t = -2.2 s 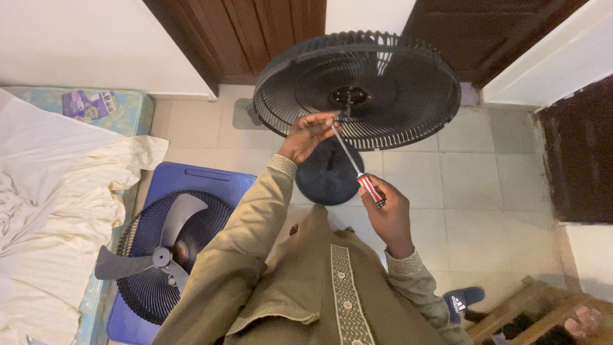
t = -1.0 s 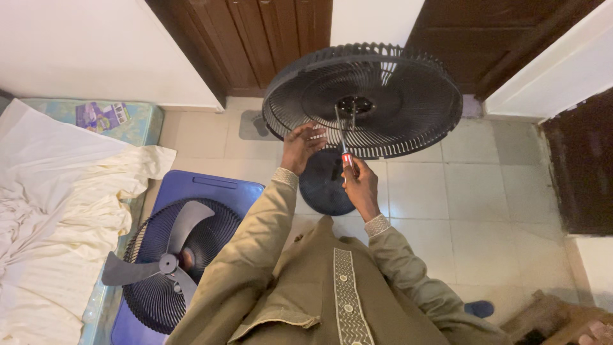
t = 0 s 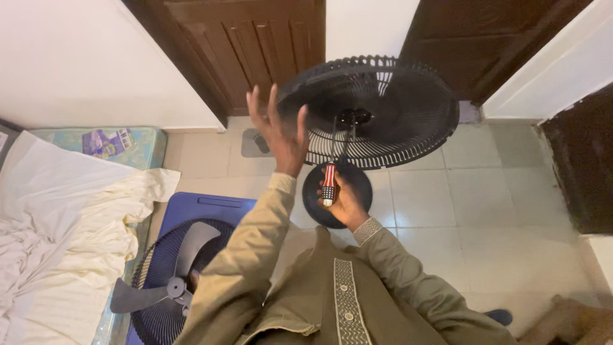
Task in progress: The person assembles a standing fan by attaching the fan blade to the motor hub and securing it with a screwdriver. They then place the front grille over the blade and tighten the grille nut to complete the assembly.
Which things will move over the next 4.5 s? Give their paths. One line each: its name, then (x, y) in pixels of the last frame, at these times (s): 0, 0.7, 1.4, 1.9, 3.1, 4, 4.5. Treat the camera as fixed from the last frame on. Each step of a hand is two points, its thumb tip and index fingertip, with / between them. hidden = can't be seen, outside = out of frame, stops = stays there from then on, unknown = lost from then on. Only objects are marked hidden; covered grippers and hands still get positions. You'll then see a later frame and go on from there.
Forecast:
left hand: (303, 111)/(274, 91) (329, 159)/(328, 166) (326, 162)/(317, 160) (327, 162)/(320, 157) (325, 161)/(326, 150) (325, 164)/(326, 148) (325, 167)/(325, 150)
right hand: (337, 172)/(326, 174) (324, 178)/(321, 181) (312, 189)/(315, 184) (318, 188)/(321, 184) (330, 185)/(322, 187) stops

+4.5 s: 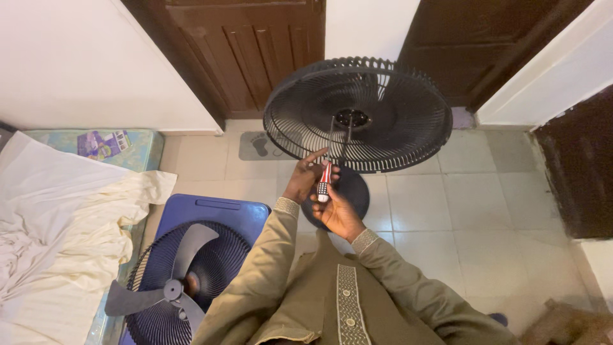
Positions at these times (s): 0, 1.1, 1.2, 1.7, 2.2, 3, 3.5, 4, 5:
left hand: (325, 167)/(326, 151) (325, 163)/(325, 155) (329, 165)/(325, 155) (330, 164)/(324, 163) (329, 165)/(323, 161) stops

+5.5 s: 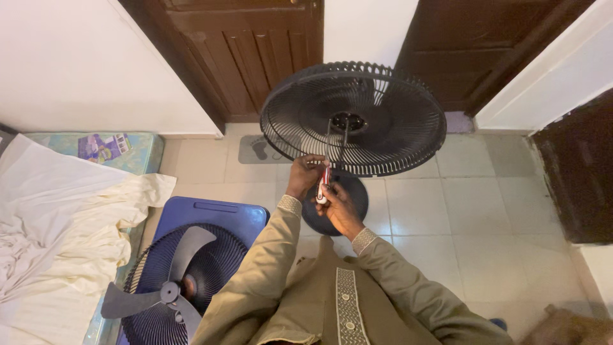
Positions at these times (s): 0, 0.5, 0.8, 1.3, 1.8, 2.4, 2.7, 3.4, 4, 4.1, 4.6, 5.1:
screwdriver with flag-patterned handle: (326, 166) (327, 166) (327, 166) (328, 166) (326, 173) stops
left hand: (327, 164)/(326, 160) (328, 164)/(328, 161) (327, 165)/(329, 161) (329, 164)/(329, 164) (324, 176)/(327, 172) (328, 164)/(331, 173) (334, 160)/(341, 159) (333, 162)/(338, 160) (331, 163)/(334, 162) stops
right hand: (326, 187)/(322, 188) (325, 185)/(320, 187) (323, 185)/(317, 186) (328, 185)/(321, 185) (318, 198)/(316, 200) (345, 157)/(358, 152) (340, 147)/(348, 152) (344, 147)/(344, 152) (346, 143)/(346, 141) (346, 142)/(346, 142) (348, 141)/(352, 138) (352, 140)/(350, 139)

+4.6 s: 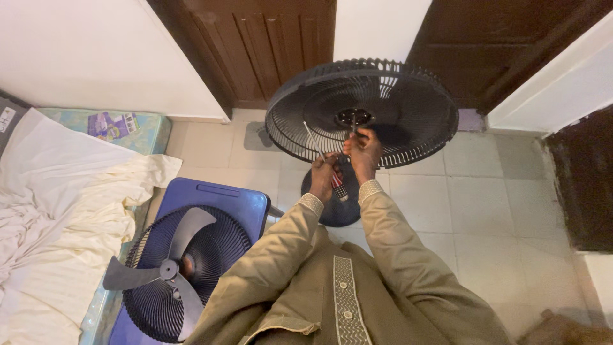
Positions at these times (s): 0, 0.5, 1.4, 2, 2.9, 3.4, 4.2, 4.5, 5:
screwdriver with flag-patterned handle: (329, 164) (328, 165) (328, 166) (328, 167) (332, 164) (334, 162) (325, 172) (315, 183) (289, 205)
left hand: (334, 155)/(338, 156) (335, 157)/(338, 158) (334, 158)/(338, 158) (335, 158)/(338, 158) (338, 153)/(340, 155) (340, 153)/(344, 150) (332, 166)/(334, 164) (324, 177)/(325, 177) (295, 200)/(297, 199)
right hand: (351, 134)/(356, 131) (356, 133)/(353, 132) (356, 133)/(356, 130) (357, 132)/(356, 128) (351, 135)/(356, 140) (352, 136)/(353, 144) (356, 135)/(348, 140) (348, 133)/(346, 135) (342, 137)/(333, 143)

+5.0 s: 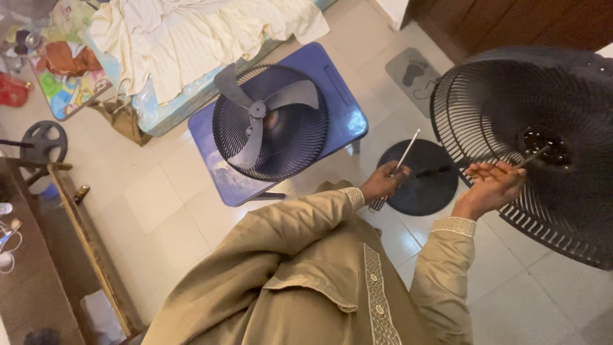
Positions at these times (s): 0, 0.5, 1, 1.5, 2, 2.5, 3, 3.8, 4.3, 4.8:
screwdriver with flag-patterned handle: (396, 171) (331, 153) (257, 131) (256, 130) (263, 129) (279, 122) (351, 126) (475, 174) (478, 177) (486, 171)
gray three-blade fan propeller: (257, 110) (257, 110) (257, 110) (257, 110) (273, 114) (296, 107) (386, 132) (515, 183) (516, 184) (519, 176)
left hand: (406, 173)/(406, 173) (339, 146)/(342, 150) (260, 122)/(267, 129) (260, 120)/(261, 120) (271, 117)/(268, 120) (290, 111)/(287, 115) (373, 135)/(369, 134) (501, 185)/(489, 180) (506, 187)/(499, 181) (514, 182)/(504, 179)
right hand: (521, 170)/(501, 165) (376, 146)/(376, 153) (291, 119)/(292, 116) (272, 104)/(275, 109) (286, 108)/(299, 110) (307, 109)/(318, 110) (396, 136)/(406, 135) (510, 197)/(535, 197) (513, 201)/(539, 201) (522, 194)/(546, 190)

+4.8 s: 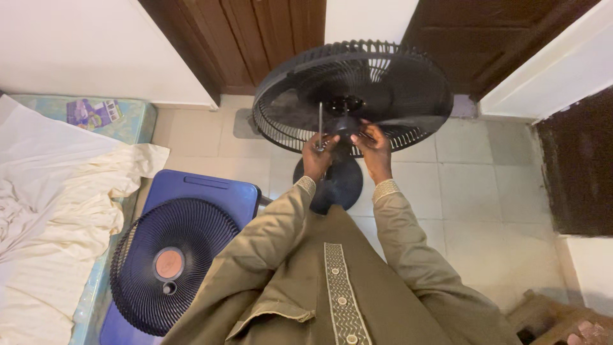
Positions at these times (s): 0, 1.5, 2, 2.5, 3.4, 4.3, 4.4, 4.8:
screwdriver with flag-patterned handle: (320, 147) (320, 143) (317, 149) (291, 181) (179, 315) (167, 308) (169, 306) (171, 303)
left hand: (338, 138)/(334, 140) (337, 134)/(328, 132) (332, 139)/(328, 133) (299, 166)/(301, 163) (172, 298)/(180, 297) (162, 301)/(154, 294) (163, 297)/(160, 296) (163, 297)/(164, 293)
right hand: (353, 138)/(360, 124) (351, 134)/(361, 122) (356, 138)/(374, 124) (332, 166)/(333, 158) (186, 252)/(184, 247) (167, 288)/(153, 289) stops

